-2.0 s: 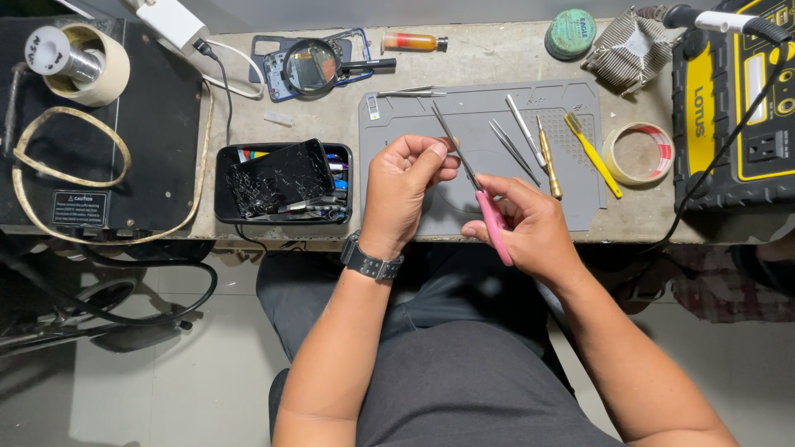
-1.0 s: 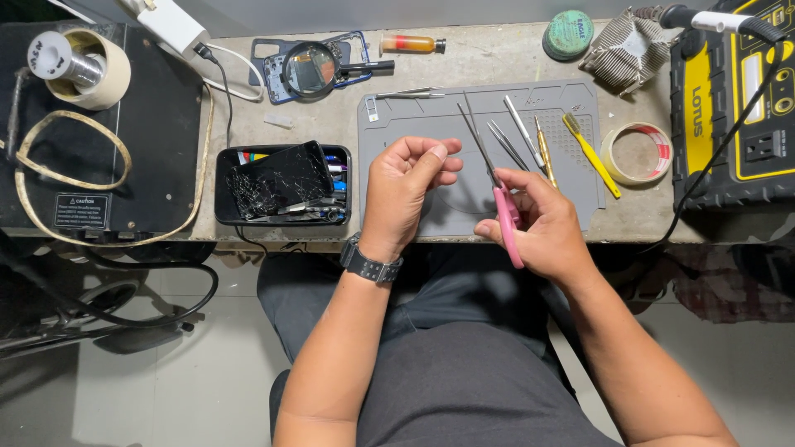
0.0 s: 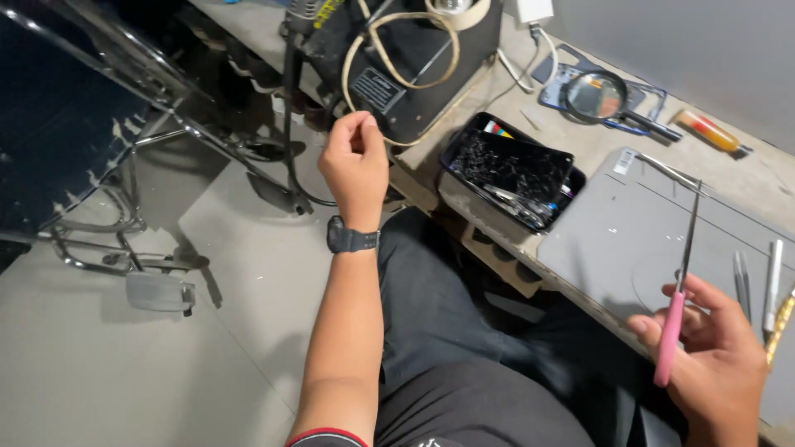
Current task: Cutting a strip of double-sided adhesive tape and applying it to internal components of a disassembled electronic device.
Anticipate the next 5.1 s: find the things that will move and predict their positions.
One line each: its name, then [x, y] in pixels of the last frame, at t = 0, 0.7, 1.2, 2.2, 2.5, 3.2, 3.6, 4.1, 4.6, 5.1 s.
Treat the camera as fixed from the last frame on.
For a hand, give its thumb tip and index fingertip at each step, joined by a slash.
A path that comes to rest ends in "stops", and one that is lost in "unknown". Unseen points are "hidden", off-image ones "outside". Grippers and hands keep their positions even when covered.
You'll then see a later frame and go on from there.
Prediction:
pink-handled scissors: [679, 292] [664, 279] [666, 297] [673, 307] [660, 300] [646, 330] [641, 328] [638, 319] [594, 300] [618, 322]
steel tweezers: [743, 283] [743, 283] [743, 283] [743, 283] [743, 283] [787, 328] [744, 328] [697, 328] [656, 328] outside
roll of double-sided tape: outside outside outside outside outside outside outside outside [694, 298] [696, 301]
left hand: [366, 123]/[367, 117] [396, 120]/[389, 104] [599, 252]/[605, 233] [675, 287]/[682, 288] [668, 280]/[676, 273] [655, 310]/[661, 312] [650, 307]/[658, 305] [649, 301]/[663, 293] [600, 285]/[611, 278] [628, 310]/[627, 320]
right hand: [636, 324]/[685, 281] [619, 311]/[664, 275] [618, 323]/[681, 284] [636, 361]/[701, 317] [743, 363]/[746, 346] outside [765, 319]/[766, 312] outside [680, 332]/[664, 314] outside/[774, 306]

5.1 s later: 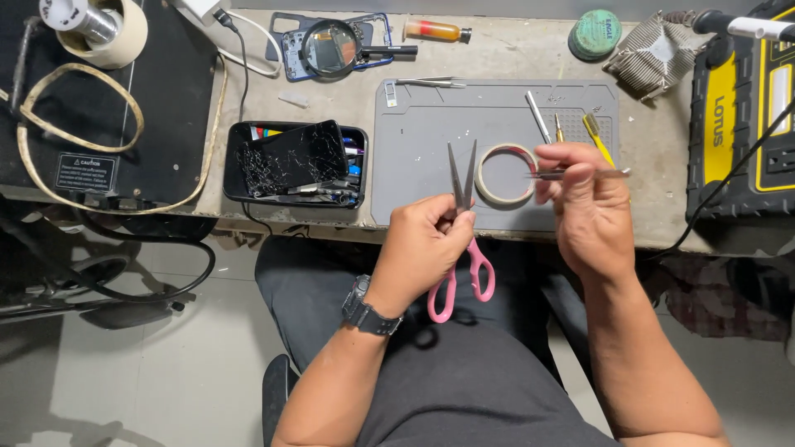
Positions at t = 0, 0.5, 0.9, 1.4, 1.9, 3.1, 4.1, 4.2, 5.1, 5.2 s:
pink-handled scissors: [463, 231] [468, 227] [466, 224] [467, 220] [467, 218] [446, 212] [459, 207] [457, 205] [537, 206] [580, 205]
steel tweezers: [579, 174] [549, 174] [543, 170] [539, 168] [540, 166] [616, 152] [641, 154] [641, 153] outside outside
left hand: [464, 216]/[469, 225] [475, 214]/[467, 235] [471, 210]/[463, 231] [470, 210]/[462, 229] [471, 210]/[463, 226] [453, 191]/[462, 188] [462, 178]/[482, 174] [459, 173]/[481, 169] [535, 200]/[541, 162] [579, 198]/[588, 175]
right hand: [584, 162]/[545, 148] [524, 176]/[527, 161] [516, 168]/[523, 159] [511, 168]/[518, 160] [514, 164]/[521, 157] [591, 145]/[598, 141] [617, 145]/[619, 148] [617, 144]/[620, 147] [767, 157]/[779, 156] [793, 173]/outside

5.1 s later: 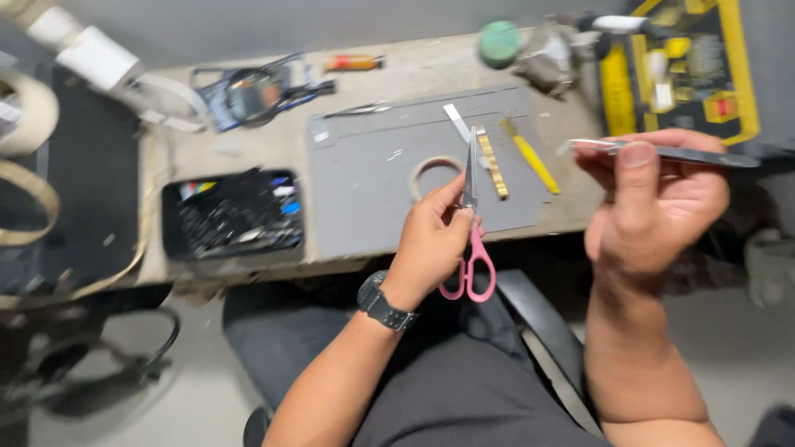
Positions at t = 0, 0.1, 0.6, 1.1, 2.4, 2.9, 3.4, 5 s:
pink-handled scissors: [471, 214] [509, 205] [567, 160] [576, 171] stops
steel tweezers: [665, 153] [686, 164] [681, 168] [630, 180] [503, 181] [498, 181] [506, 181] [497, 196]
left hand: [466, 208]/[468, 171] [507, 199]/[513, 175] [565, 160]/[562, 131] [515, 200]/[526, 184] [447, 171]/[457, 151] [449, 171]/[455, 167] [450, 170]/[456, 159] [650, 206]/[660, 202]
right hand: [637, 142]/[650, 139] [660, 153]/[668, 154] [649, 151]/[657, 153] [596, 169]/[610, 160] [484, 172]/[494, 167] [483, 176]/[491, 169] [488, 174]/[499, 169] [471, 187]/[474, 178]

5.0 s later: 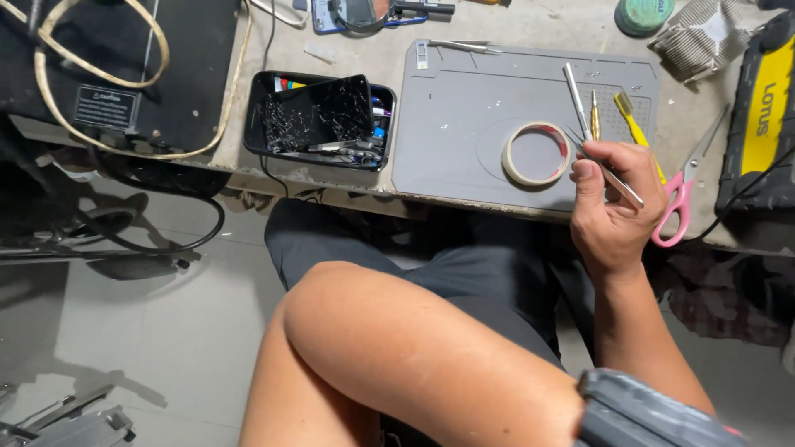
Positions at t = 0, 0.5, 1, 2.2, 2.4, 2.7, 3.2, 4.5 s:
steel tweezers: [609, 174] [606, 179] [565, 182] [584, 160] [600, 162] [621, 155] [573, 130] [616, 166]
roll of double-sided tape: [537, 154] [537, 154] [537, 154] [540, 152] [545, 145] [523, 131] [512, 112] [536, 127]
silver craft knife: [576, 102] [576, 102] [576, 102] [576, 102] [576, 102] [576, 102] [579, 77] [610, 115]
gold precision screwdriver: [595, 118] [595, 118] [595, 118] [595, 118] [595, 118] [595, 118] hidden [623, 115]
yellow brush: [636, 130] [636, 130] [636, 130] [636, 130] [636, 130] [636, 130] [636, 130] [630, 110]
left hand: [782, 227]/[792, 226] [644, 263]/[651, 260] outside [521, 188]/[530, 184] [519, 180]/[527, 179] [503, 166]/[511, 165] [495, 152]/[501, 150] [515, 163]/[522, 160]
right hand: [582, 158]/[588, 149] [579, 159]/[585, 149] [543, 159]/[540, 150] [572, 149]/[561, 141] [588, 144]/[580, 135] [606, 133]/[613, 118] [573, 120]/[573, 97] [616, 164]/[611, 129]

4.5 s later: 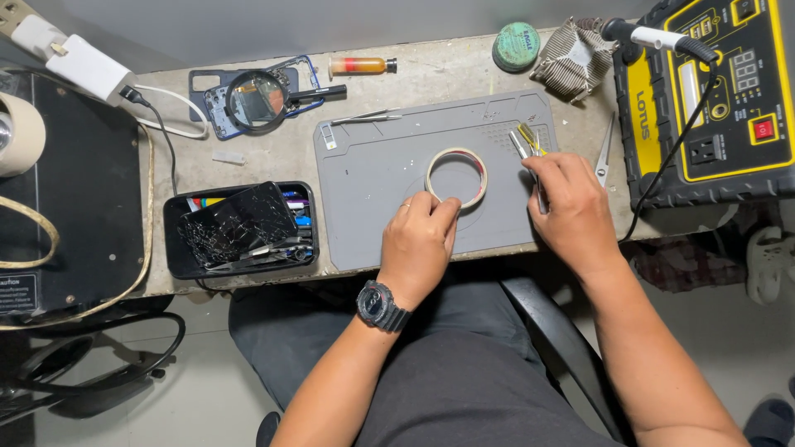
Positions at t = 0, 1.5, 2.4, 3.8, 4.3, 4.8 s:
steel tweezers: [540, 192] [435, 233] [392, 242] [398, 234] hidden hidden
disassembled phone with cracked screen: [237, 223] [237, 223] [237, 223] [219, 219] [236, 248] [291, 214]
silver craft knife: [520, 148] [518, 173] stops
gold precision screwdriver: [532, 145] [541, 189] stops
yellow brush: [535, 143] [546, 166] stops
left hand: [448, 213]/[453, 209] [393, 226]/[394, 224] [292, 255]/[285, 235] [265, 231]/[198, 190] [188, 291]/[162, 210] [256, 233]/[221, 203]
right hand: [540, 189]/[525, 161] [414, 227]/[409, 221] [374, 240]/[366, 231] [380, 231]/[369, 211] [362, 202]/[344, 190] [352, 233]/[342, 214]

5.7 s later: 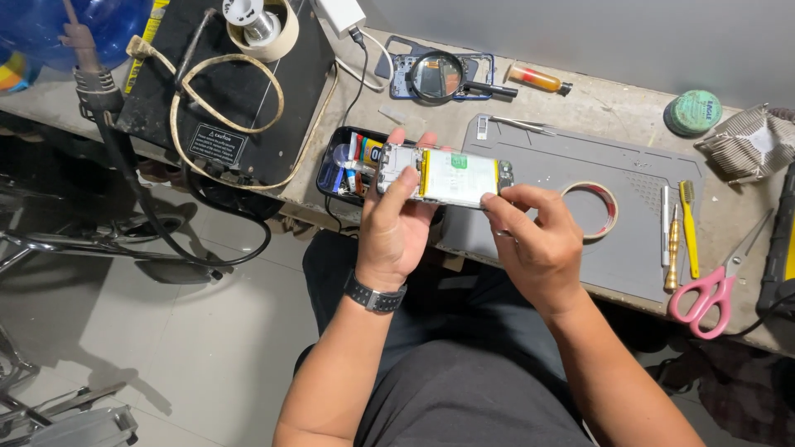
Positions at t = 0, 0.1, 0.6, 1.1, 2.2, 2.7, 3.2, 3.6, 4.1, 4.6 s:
disassembled phone with cracked screen: [443, 178] [443, 173] [451, 200] [480, 202] [580, 195] [566, 207] [557, 214] [545, 222] [536, 224] [546, 218]
black tray of tools: [383, 176] [383, 176] [383, 176] [383, 176] [433, 215] [510, 263] [523, 263] [525, 264] [521, 268] [538, 259]
left hand: [413, 168]/[401, 131] [410, 161]/[402, 129] [419, 190]/[417, 170] [415, 191]/[404, 143] [437, 257]/[482, 188] [512, 312]/[561, 250] [528, 315]/[569, 249] [508, 316]/[530, 245] [503, 317]/[526, 244] [514, 299]/[540, 239]
right hand: [497, 203]/[487, 198] [489, 208]/[483, 201] [486, 207]/[486, 194] [504, 213]/[502, 210] [601, 210]/[603, 208] [591, 223]/[594, 223] [580, 225]/[582, 220] [572, 226]/[569, 221] [560, 240]/[564, 222] [578, 230]/[580, 218]

